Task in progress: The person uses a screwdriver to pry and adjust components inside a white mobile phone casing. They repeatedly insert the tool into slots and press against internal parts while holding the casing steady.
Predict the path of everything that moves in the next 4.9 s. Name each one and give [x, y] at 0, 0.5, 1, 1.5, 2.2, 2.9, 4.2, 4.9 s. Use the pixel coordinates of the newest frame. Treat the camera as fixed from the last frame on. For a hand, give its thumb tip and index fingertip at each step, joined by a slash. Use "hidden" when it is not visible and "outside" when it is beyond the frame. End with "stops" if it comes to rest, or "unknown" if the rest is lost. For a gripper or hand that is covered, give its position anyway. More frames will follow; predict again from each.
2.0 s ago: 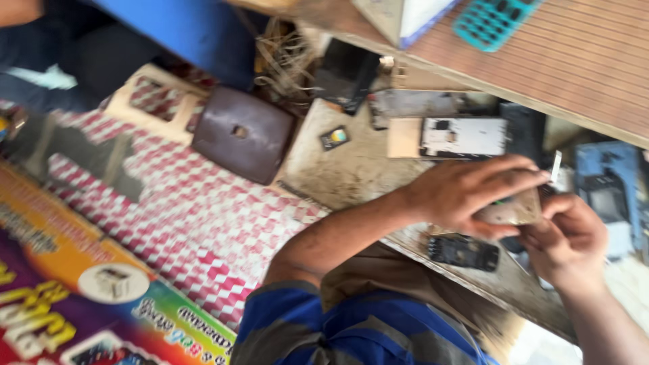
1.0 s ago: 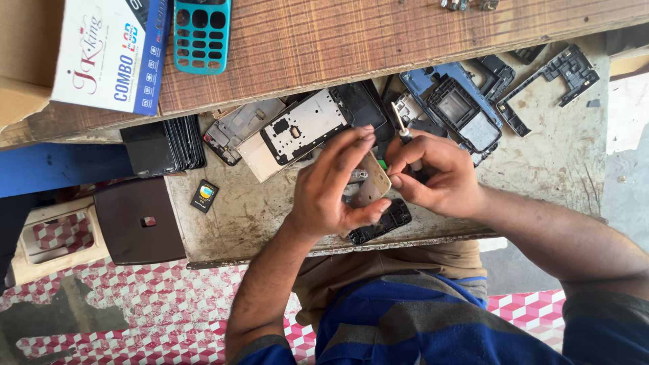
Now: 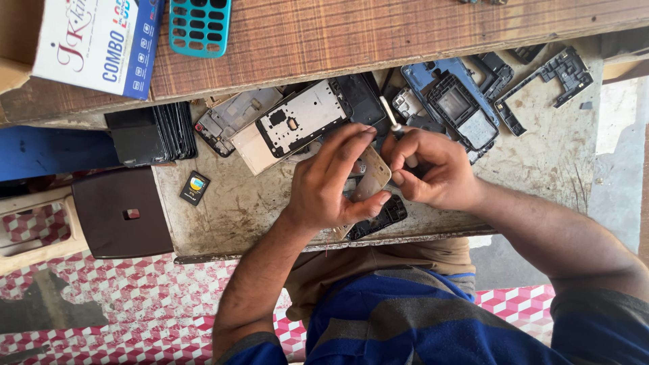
white and gold phone casing: [366, 182] [363, 197] [327, 179] [250, 221] [266, 231] [268, 228] [257, 226] [273, 247]
white and black screwdriver: [402, 138] [433, 178] [434, 133] [404, 161] [297, 243] [284, 230] [301, 226] [302, 226]
left hand: [391, 198]/[367, 132] [386, 202]/[385, 146] [335, 186]/[341, 128] [231, 220]/[227, 180] [255, 208]/[249, 185] [269, 210]/[253, 184] [270, 240]/[240, 190] [283, 245]/[261, 201]
right hand: [392, 174]/[399, 166] [385, 172]/[408, 172] [397, 147]/[407, 148] [379, 200]/[383, 155] [287, 238]/[277, 224] [276, 223]/[267, 214] [285, 220]/[282, 209] [290, 217]/[280, 214]

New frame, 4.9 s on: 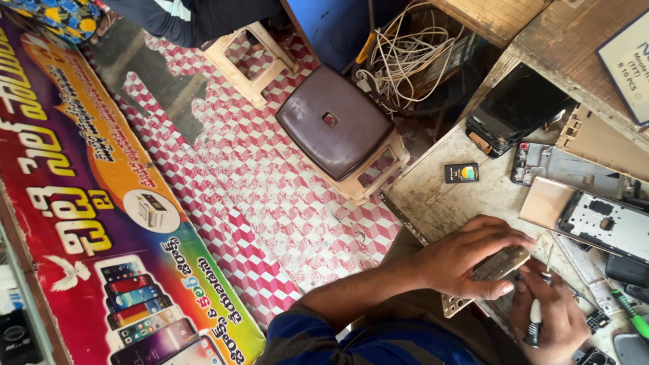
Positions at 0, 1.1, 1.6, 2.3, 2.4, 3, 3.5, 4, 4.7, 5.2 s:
white and gold phone casing: [485, 278] [492, 258] [512, 257] [500, 245] [499, 244] [441, 229] [418, 217] [429, 215] [431, 220] [398, 222]
white and black screwdriver: [538, 300] [599, 307] [635, 316] [549, 284] [559, 285] [525, 280] [512, 273] [513, 274] [515, 276] [535, 301]
left hand: [507, 292]/[523, 245] [513, 256]/[521, 222] [531, 250]/[541, 212] [496, 233]/[507, 203] [494, 235]/[506, 205] [419, 216]/[443, 183] [398, 201]/[414, 171] [408, 207]/[422, 173] [414, 211]/[422, 178] [375, 212]/[385, 172]
right hand: [529, 280]/[532, 272] [582, 296]/[597, 284] [571, 299]/outside [539, 286]/[535, 264] [541, 280]/[544, 262] [520, 287]/[528, 271] [505, 280]/[514, 266] [521, 284]/[529, 269] [517, 290]/[520, 268] [531, 302]/[545, 300]

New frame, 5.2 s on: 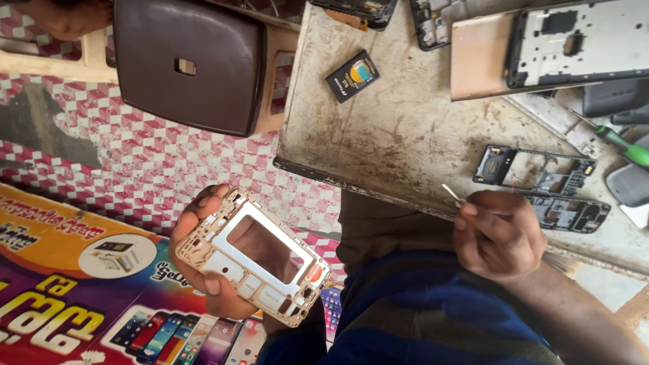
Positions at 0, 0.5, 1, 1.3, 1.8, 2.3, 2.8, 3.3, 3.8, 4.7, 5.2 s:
white and gold phone casing: [253, 257] [286, 247] [392, 208] [399, 197] [387, 232] [393, 239] [393, 255] [412, 250] [409, 257] [397, 260] [401, 271]
white and black screwdriver: [467, 208] [472, 211] [485, 210] [487, 204] [465, 230] [435, 218] [432, 208] [429, 211] [428, 205] [439, 213] [444, 229]
left hand: [212, 277]/[189, 213] [255, 250]/[253, 179] [415, 196]/[421, 144] [422, 189]/[426, 142] [425, 211]/[429, 189] [422, 212]/[419, 187] [427, 238]/[422, 206] [419, 227]/[429, 192] [419, 225]/[444, 167] [445, 234]/[455, 165] [447, 254]/[438, 156]
right hand: [465, 204]/[474, 206] [470, 215]/[476, 215] [476, 229]/[523, 188] [473, 208]/[512, 200] [462, 218]/[511, 222] [440, 220]/[436, 221] [443, 215]/[442, 217] [435, 214]/[432, 213] [432, 212]/[436, 212] [429, 208]/[444, 215] [426, 217]/[431, 201]

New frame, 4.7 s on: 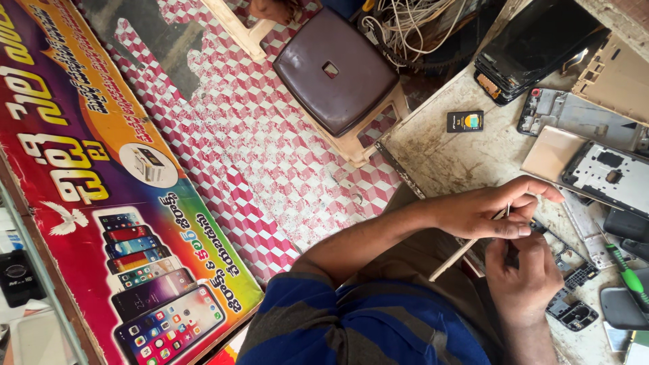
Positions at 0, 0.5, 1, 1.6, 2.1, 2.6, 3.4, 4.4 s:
white and gold phone casing: [467, 246] [471, 251] [460, 259] [454, 261] [455, 246] [488, 243] [493, 188] [512, 189]
white and black screwdriver: [510, 238] [512, 247] [509, 230] [515, 246] [533, 243] [578, 244] [550, 243] [586, 283]
left hand: [530, 235]/[562, 196] [528, 244]/[563, 178] [501, 252]/[544, 179] [503, 263]/[551, 194] [506, 231]/[542, 219] [500, 256]/[533, 224] [509, 210]/[534, 173] [525, 205]/[535, 188]
right hand: [502, 234]/[516, 240] [500, 235]/[521, 218] [502, 232]/[515, 224] [499, 239]/[516, 236] [518, 242]/[527, 239] [559, 241]/[564, 246] [552, 246]/[574, 220] [569, 290]/[640, 259]

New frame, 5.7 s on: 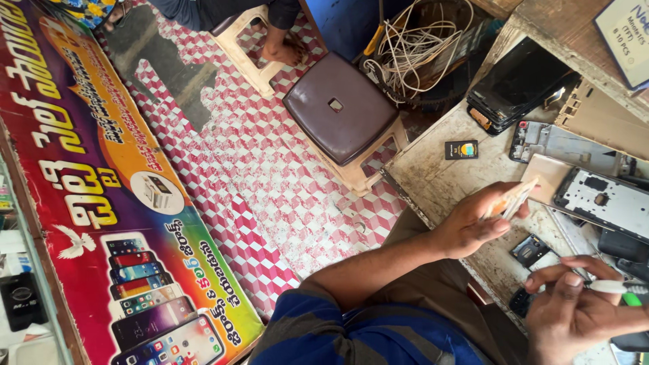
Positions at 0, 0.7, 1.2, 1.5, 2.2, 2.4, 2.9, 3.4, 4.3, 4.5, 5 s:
white and gold phone casing: [510, 203] [497, 215] [495, 206] [507, 212] [503, 220] [505, 217] [507, 220] stops
white and black screwdriver: [608, 287] [593, 281] [617, 288] [635, 294] [582, 262] [583, 259] [588, 273] [574, 265] [588, 264] [589, 262] [576, 257]
left hand: [508, 223]/[529, 188] [514, 217]/[527, 207] [509, 215]/[521, 207] [511, 218]/[529, 204] [510, 225]/[529, 210] [512, 226]/[525, 211] [514, 227]/[527, 212] [515, 231]/[530, 213] [520, 233]/[533, 217] stops
right hand: [574, 274]/[640, 280] [600, 291]/[603, 281] outside/[601, 318] outside/[590, 301] [620, 262]/[554, 269] [625, 264]/[557, 271] [632, 278]/[558, 280] [624, 267]/[560, 282] [633, 266]/[562, 277] [637, 270]/[559, 279] [627, 266]/[553, 276]

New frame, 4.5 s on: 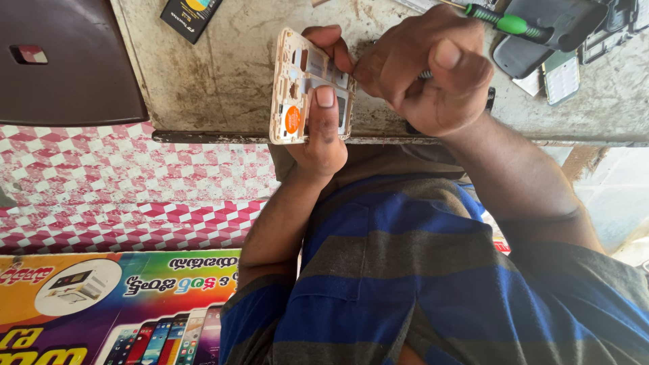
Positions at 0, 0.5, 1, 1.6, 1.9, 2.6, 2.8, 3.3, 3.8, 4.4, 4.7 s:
white and black screwdriver: [416, 75] [399, 80] [390, 87] [387, 88] [389, 90] [381, 89] stops
right hand: [471, 49]/[409, 113] [455, 54]/[402, 114] [439, 65]/[392, 120] [448, 72]/[408, 123] [444, 61]/[402, 114] [439, 76]/[387, 124] [423, 78]/[393, 125] [426, 75]/[391, 127] [421, 76]/[389, 122] [416, 78]/[386, 125] [413, 83]/[384, 127]

